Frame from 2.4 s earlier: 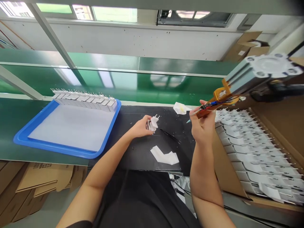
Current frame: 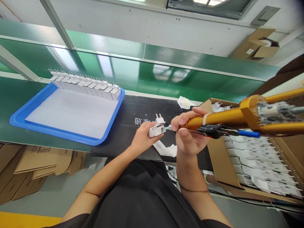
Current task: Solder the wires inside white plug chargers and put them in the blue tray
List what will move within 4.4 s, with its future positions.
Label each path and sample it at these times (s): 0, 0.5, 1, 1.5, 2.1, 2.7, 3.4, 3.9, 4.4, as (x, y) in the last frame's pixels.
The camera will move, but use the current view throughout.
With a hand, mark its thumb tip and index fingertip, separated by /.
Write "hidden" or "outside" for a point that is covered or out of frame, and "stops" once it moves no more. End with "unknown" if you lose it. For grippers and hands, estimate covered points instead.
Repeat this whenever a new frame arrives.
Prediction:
orange dispensing gun: hidden hidden hidden hidden hidden (237, 92) (235, 71) stops
white plug charger: (157, 130) (155, 129) (159, 130) (159, 130) (147, 127) (145, 133) (146, 136) (147, 136) (147, 141)
black tweezers: (171, 127) (171, 127) (171, 127) (171, 127) (171, 127) (171, 127) (171, 127) (209, 131) (192, 147)
left hand: (162, 135)/(158, 125) (161, 134)/(157, 125) (168, 135)/(161, 129) (168, 135)/(162, 127) (154, 130)/(151, 122) (152, 138)/(150, 127) (154, 144)/(151, 131) (155, 145)/(153, 132) (156, 151)/(153, 135)
right hand: (179, 130)/(193, 111) (177, 135)/(193, 112) (171, 139)/(186, 114) (171, 138)/(186, 114) (194, 138)/(199, 113) (199, 109)/(218, 95) (175, 126)/(176, 121) (187, 135)/(194, 129) (166, 144)/(181, 140)

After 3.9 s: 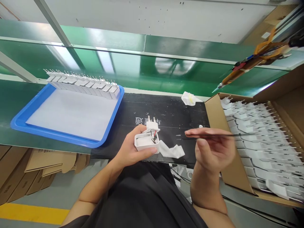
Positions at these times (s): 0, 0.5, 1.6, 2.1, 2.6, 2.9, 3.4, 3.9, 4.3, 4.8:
white plug charger: (147, 140) (147, 145) (148, 145) (152, 143) (155, 147) (154, 148) (157, 149) (157, 146) (160, 141) (165, 141)
black tweezers: (219, 135) (198, 157) (210, 152) (219, 142) (208, 165) (211, 167) (208, 166) (201, 157) (207, 153) (196, 154)
left hand: (156, 150)/(153, 135) (157, 157)/(154, 138) (159, 155)/(155, 138) (162, 153)/(159, 137) (164, 158)/(163, 140) (164, 158)/(163, 141) (165, 161)/(164, 143) (166, 156)/(163, 140) (169, 149)/(167, 136) (174, 148)/(168, 136)
right hand: (192, 138)/(200, 132) (168, 150)/(186, 149) (189, 148)/(206, 148) (196, 139)/(209, 137) (180, 157)/(200, 157) (183, 157)/(203, 158) (183, 157)/(198, 158) (180, 153)/(191, 153) (185, 149)/(201, 149) (179, 150)/(187, 148)

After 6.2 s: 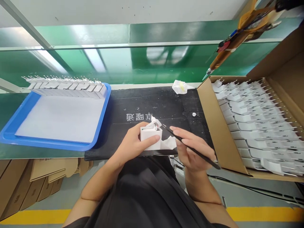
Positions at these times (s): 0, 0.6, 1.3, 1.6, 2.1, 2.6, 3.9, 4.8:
white plug charger: (151, 136) (152, 136) (155, 141) (153, 141) (152, 141) (192, 115) (162, 124) (131, 125)
black tweezers: (190, 146) (195, 143) (183, 150) (183, 150) (180, 148) (227, 126) hidden hidden
left hand: (160, 136)/(156, 131) (162, 136)/(158, 131) (166, 142)/(161, 135) (164, 142)/(159, 135) (161, 141)/(157, 134) (186, 118)/(195, 109) (169, 134)/(162, 102) (137, 130)/(129, 116)
right hand: (173, 141)/(183, 140) (178, 140)/(196, 139) (171, 144)/(175, 142) (170, 144)/(174, 141) (169, 144)/(172, 141) (215, 126)/(219, 120) (182, 130)/(180, 121) (149, 129)/(149, 118)

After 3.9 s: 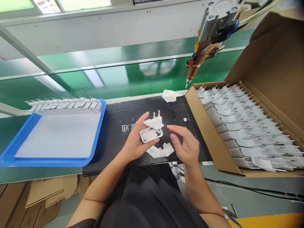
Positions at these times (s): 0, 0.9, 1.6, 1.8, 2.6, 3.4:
white plug charger: (151, 132) (122, 136) (122, 140) (123, 141) stops
left hand: (158, 141)/(149, 113) (132, 140)/(124, 128) (134, 142)/(124, 128) (136, 142)/(127, 130) (130, 140)/(124, 139) (130, 142)/(126, 141)
right hand: (171, 136)/(168, 128) (143, 138)/(142, 127) (147, 143)/(147, 133) (140, 150)/(142, 134) (132, 146)/(129, 141) (133, 146)/(132, 139)

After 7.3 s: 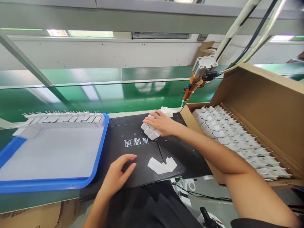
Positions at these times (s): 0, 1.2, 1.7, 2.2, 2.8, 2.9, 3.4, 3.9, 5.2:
orange dispensing gun: (197, 79) (192, 90) (187, 116) (186, 123) (187, 142) (187, 141) (188, 142) (181, 148) (192, 147)
bunch of white plug chargers: (151, 129) (142, 131) stops
white plug charger: hidden (127, 150) (129, 156) (131, 162) (140, 148) (141, 149) (140, 151) (144, 148) (134, 149)
left hand: (133, 164)/(136, 157) (130, 153)/(130, 142) (129, 159)/(127, 147) (132, 172)/(133, 154) (140, 155)/(138, 144) (141, 156)/(139, 144) (142, 158)/(139, 146) (148, 154)/(143, 143) (139, 155)/(133, 144)
right hand: (157, 130)/(144, 122) (169, 110)/(179, 98) (157, 135)/(170, 113) (156, 145)/(168, 118) (152, 164)/(162, 131) (151, 163)/(162, 131) (154, 159)/(159, 133) (146, 168)/(154, 136) (162, 164)/(167, 135)

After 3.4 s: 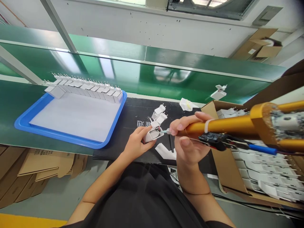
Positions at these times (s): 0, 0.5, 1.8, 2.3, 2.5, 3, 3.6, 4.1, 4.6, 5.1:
orange dispensing gun: (259, 124) (260, 125) (256, 133) (251, 111) (248, 104) (245, 100) (247, 102) (246, 103) (249, 103) (248, 104)
white plug charger: (153, 134) (157, 132) (147, 130) (144, 137) (145, 138) (147, 136) (144, 133) (138, 132) (141, 133) (141, 136)
left hand: (154, 140)/(153, 128) (160, 138)/(157, 127) (151, 136)/(147, 125) (148, 140)/(144, 132) (149, 141)/(145, 132) (152, 144)/(146, 130) (145, 140)/(142, 129) (145, 135)/(143, 130) (143, 136)/(147, 131) (146, 136)/(142, 131)
right hand: (181, 139)/(195, 116) (173, 145)/(191, 115) (189, 146)/(206, 119) (197, 129)/(217, 107) (198, 123)/(218, 104) (199, 119)/(219, 105) (200, 120)/(219, 108) stops

